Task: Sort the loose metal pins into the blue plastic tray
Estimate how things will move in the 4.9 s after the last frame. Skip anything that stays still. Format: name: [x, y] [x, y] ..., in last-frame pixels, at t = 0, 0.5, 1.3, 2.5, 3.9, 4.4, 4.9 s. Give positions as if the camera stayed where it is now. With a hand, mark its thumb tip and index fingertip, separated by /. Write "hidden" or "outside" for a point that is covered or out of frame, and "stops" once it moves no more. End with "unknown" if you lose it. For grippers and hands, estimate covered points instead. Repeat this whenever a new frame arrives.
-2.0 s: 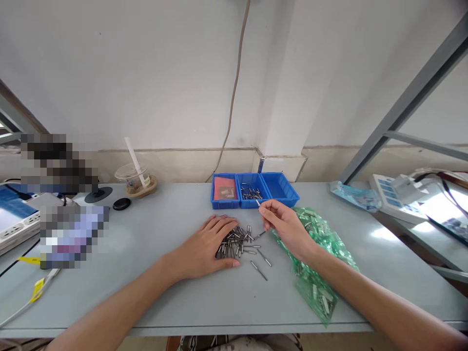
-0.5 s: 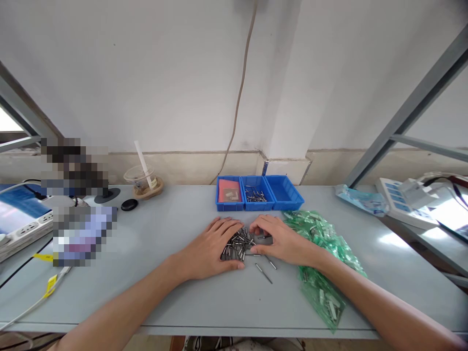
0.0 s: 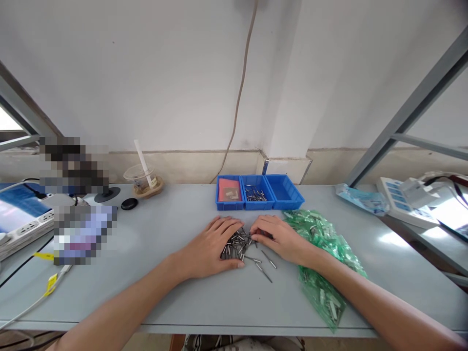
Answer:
small silver metal pin: [251, 235] [256, 218] [268, 200] [271, 199] [260, 209] [268, 200] [272, 200]
right hand: [253, 236]/[253, 238] [263, 216]/[264, 220] [275, 200]/[277, 209] [277, 199]/[275, 212] [265, 210]/[271, 215] [271, 203]/[267, 207] [269, 204]/[275, 210]

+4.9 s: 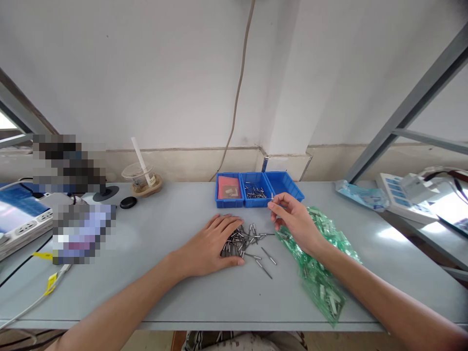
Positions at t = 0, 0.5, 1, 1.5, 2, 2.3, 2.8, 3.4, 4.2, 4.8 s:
small silver metal pin: [272, 197] [268, 203] [267, 198] [267, 198] [261, 208] [261, 206] [270, 198] [272, 196] [262, 205] [266, 198]
right hand: [269, 201]/[274, 207] [265, 206]/[273, 210] [271, 202]/[266, 206] [271, 202]/[269, 208] [263, 211]/[268, 212] [265, 208]/[264, 214] [271, 204]/[270, 207] [273, 201]/[273, 204] [265, 210]/[268, 213] [272, 204]/[268, 210]

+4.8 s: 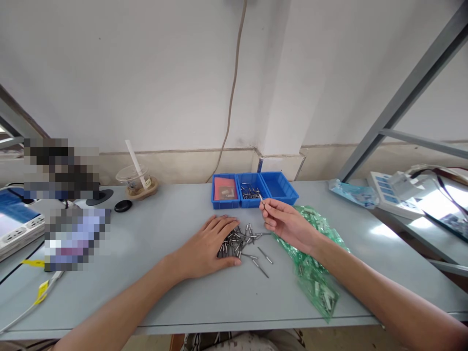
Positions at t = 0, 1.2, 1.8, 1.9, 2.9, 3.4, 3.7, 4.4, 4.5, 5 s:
small silver metal pin: hidden hidden hidden hidden [251, 228] [250, 228] [255, 213] [259, 208] [259, 207] [260, 201]
right hand: [266, 204]/[263, 210] [266, 199]/[266, 209] [263, 197]/[263, 207] [263, 197]/[261, 206] [254, 227]/[256, 231] [254, 227]/[260, 232] [259, 213]/[261, 218] [263, 208]/[263, 210] [262, 207]/[263, 211] [264, 205]/[262, 206]

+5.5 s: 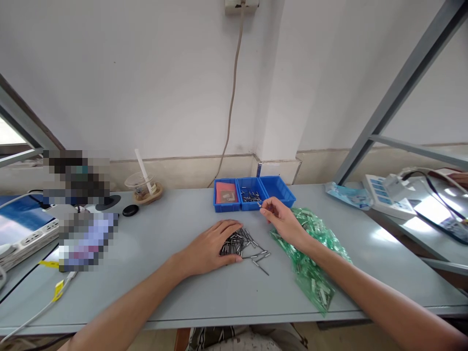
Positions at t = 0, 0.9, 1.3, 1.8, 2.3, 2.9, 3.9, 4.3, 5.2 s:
left hand: [244, 262]/[246, 227] [241, 258]/[248, 230] [241, 256]/[248, 230] [240, 256]/[248, 234] [241, 256]/[247, 237] [239, 253]/[245, 237] stops

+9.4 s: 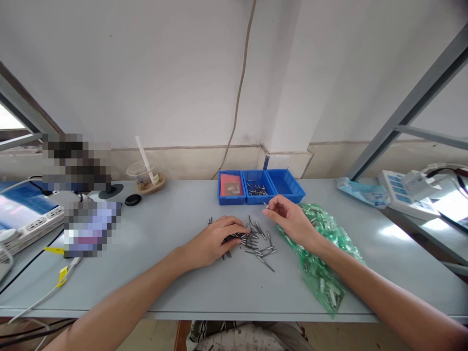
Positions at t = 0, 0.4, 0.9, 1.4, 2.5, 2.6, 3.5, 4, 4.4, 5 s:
right hand: [265, 208]/[273, 214] [263, 210]/[270, 214] [268, 205]/[265, 214] [268, 205]/[264, 211] stops

